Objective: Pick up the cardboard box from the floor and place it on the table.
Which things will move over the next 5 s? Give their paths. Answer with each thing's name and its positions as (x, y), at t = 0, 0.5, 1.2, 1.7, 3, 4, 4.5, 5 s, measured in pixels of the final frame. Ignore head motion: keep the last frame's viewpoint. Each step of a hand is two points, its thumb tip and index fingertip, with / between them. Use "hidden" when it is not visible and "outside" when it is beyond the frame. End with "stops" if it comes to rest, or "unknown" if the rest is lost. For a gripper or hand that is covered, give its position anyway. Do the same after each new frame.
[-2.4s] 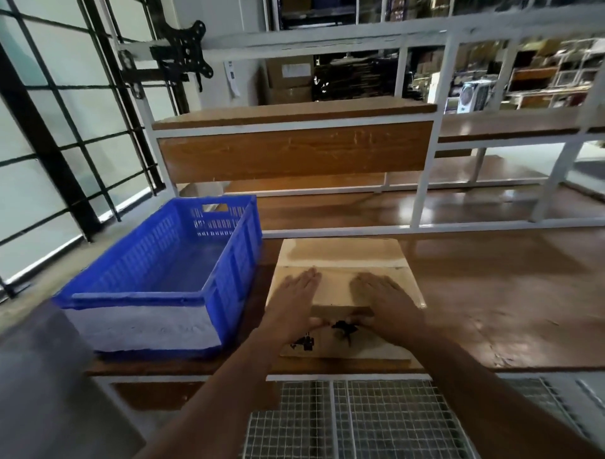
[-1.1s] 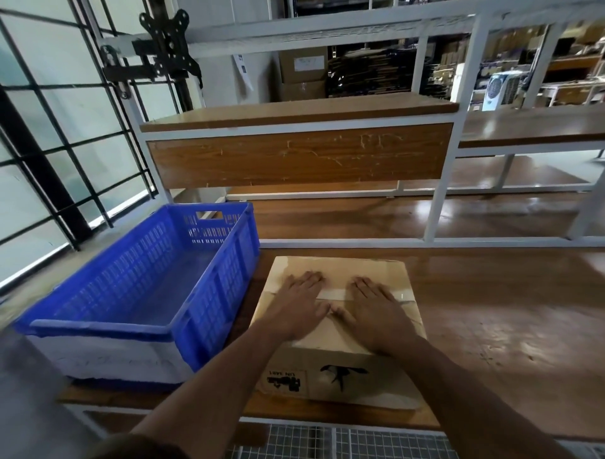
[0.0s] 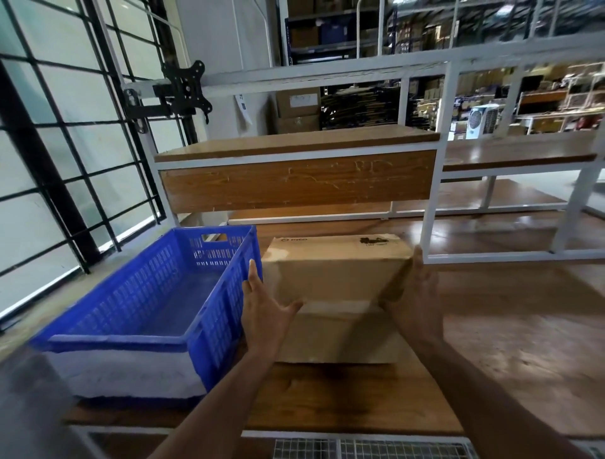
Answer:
taped cardboard box with a torn hole: (337, 298) (341, 303) (342, 302) (342, 302) (340, 285) (341, 317) stops
left hand: (307, 297)/(250, 261) (330, 302)/(318, 252) (325, 274)/(306, 256) (339, 268)/(336, 250) (304, 276)/(263, 239) (338, 317)/(328, 307) (319, 301)/(303, 279) (329, 292)/(323, 275)
right hand: (371, 300)/(419, 246) (333, 300)/(339, 256) (363, 260)/(374, 266) (335, 271)/(331, 254) (383, 268)/(418, 225) (352, 307)/(351, 309) (354, 297)/(365, 276) (331, 295)/(337, 276)

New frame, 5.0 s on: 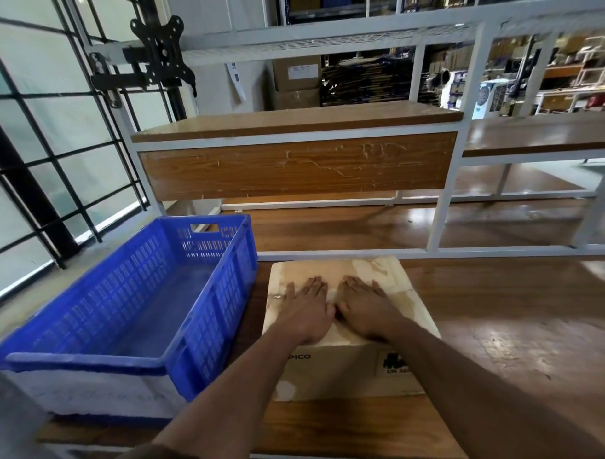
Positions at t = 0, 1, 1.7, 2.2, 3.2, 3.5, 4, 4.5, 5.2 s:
taped cardboard box with a torn hole: (348, 327) (341, 316) (339, 308) (342, 305) (340, 306) (343, 306) (354, 294) (340, 301) (340, 295)
left hand: (333, 300)/(326, 278) (293, 282)/(260, 258) (314, 298)/(275, 262) (336, 292)/(312, 254) (324, 291)/(289, 253) (317, 297)/(274, 256) (307, 325)/(291, 308) (302, 272)/(257, 227) (325, 269)/(309, 238)
right hand: (335, 302)/(341, 279) (385, 278)/(410, 247) (366, 302)/(398, 255) (345, 289)/(369, 251) (364, 295)/(399, 252) (387, 314)/(400, 298) (354, 257)/(367, 207) (348, 268)/(362, 219) (360, 267)/(360, 232)

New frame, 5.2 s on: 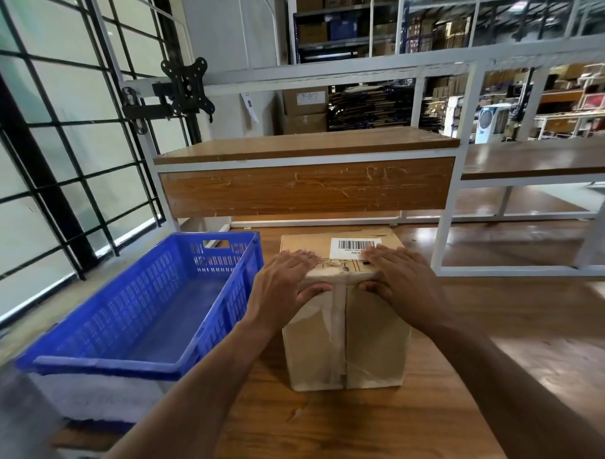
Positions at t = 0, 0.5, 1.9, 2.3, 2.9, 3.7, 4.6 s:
taped cardboard box with a torn hole: (344, 308) (344, 307) (337, 276) (330, 313) stops
left hand: (330, 283)/(315, 255) (329, 282)/(314, 256) (270, 263)/(283, 258) (279, 250)/(276, 244) (321, 276)/(302, 251) (322, 275)/(297, 255) (318, 257)/(314, 260)
right hand: (362, 282)/(363, 249) (362, 280)/(369, 251) (413, 248)/(391, 247) (366, 259)/(373, 247) (331, 277)/(344, 245) (335, 272)/(358, 259) (332, 268)/(338, 271)

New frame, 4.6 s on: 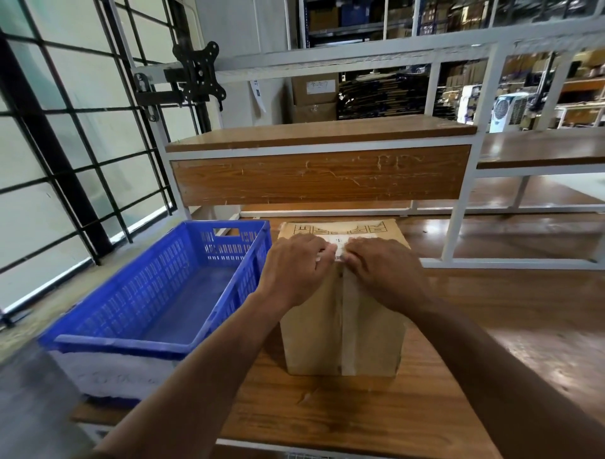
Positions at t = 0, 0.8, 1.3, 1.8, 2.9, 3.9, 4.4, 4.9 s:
taped cardboard box with a torn hole: (342, 297) (342, 297) (342, 297) (344, 299) (311, 235) (181, 212) (199, 236) (205, 245)
left hand: (331, 243)/(326, 247) (327, 239)/(309, 222) (311, 230)/(309, 236) (302, 254)/(280, 231) (265, 235)/(227, 198) (131, 210)/(117, 196) (162, 235)/(147, 221) (172, 244)/(154, 229)
right hand: (344, 253)/(350, 258) (349, 238)/(368, 224) (378, 230)/(378, 243) (389, 262)/(402, 240) (337, 224)/(377, 191) (198, 215)/(213, 187) (218, 235)/(225, 219) (225, 243)/(233, 226)

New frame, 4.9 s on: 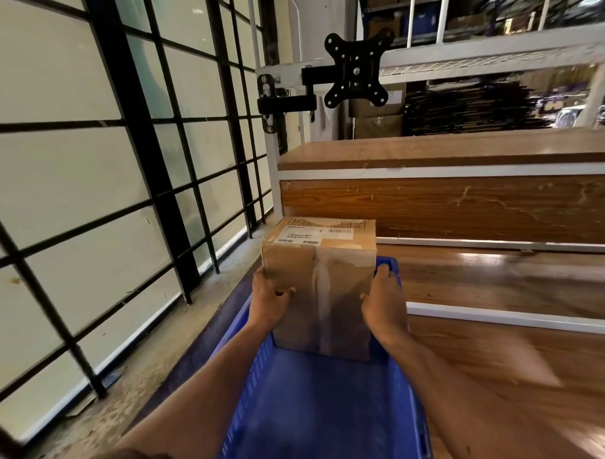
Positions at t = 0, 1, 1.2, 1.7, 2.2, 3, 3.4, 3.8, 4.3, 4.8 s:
left hand: (294, 289)/(267, 267) (307, 328)/(274, 280) (298, 354)/(261, 304) outside unknown
right hand: (363, 294)/(374, 270) (327, 329)/(340, 289) (314, 354)/(328, 309) outside/(305, 457) unknown

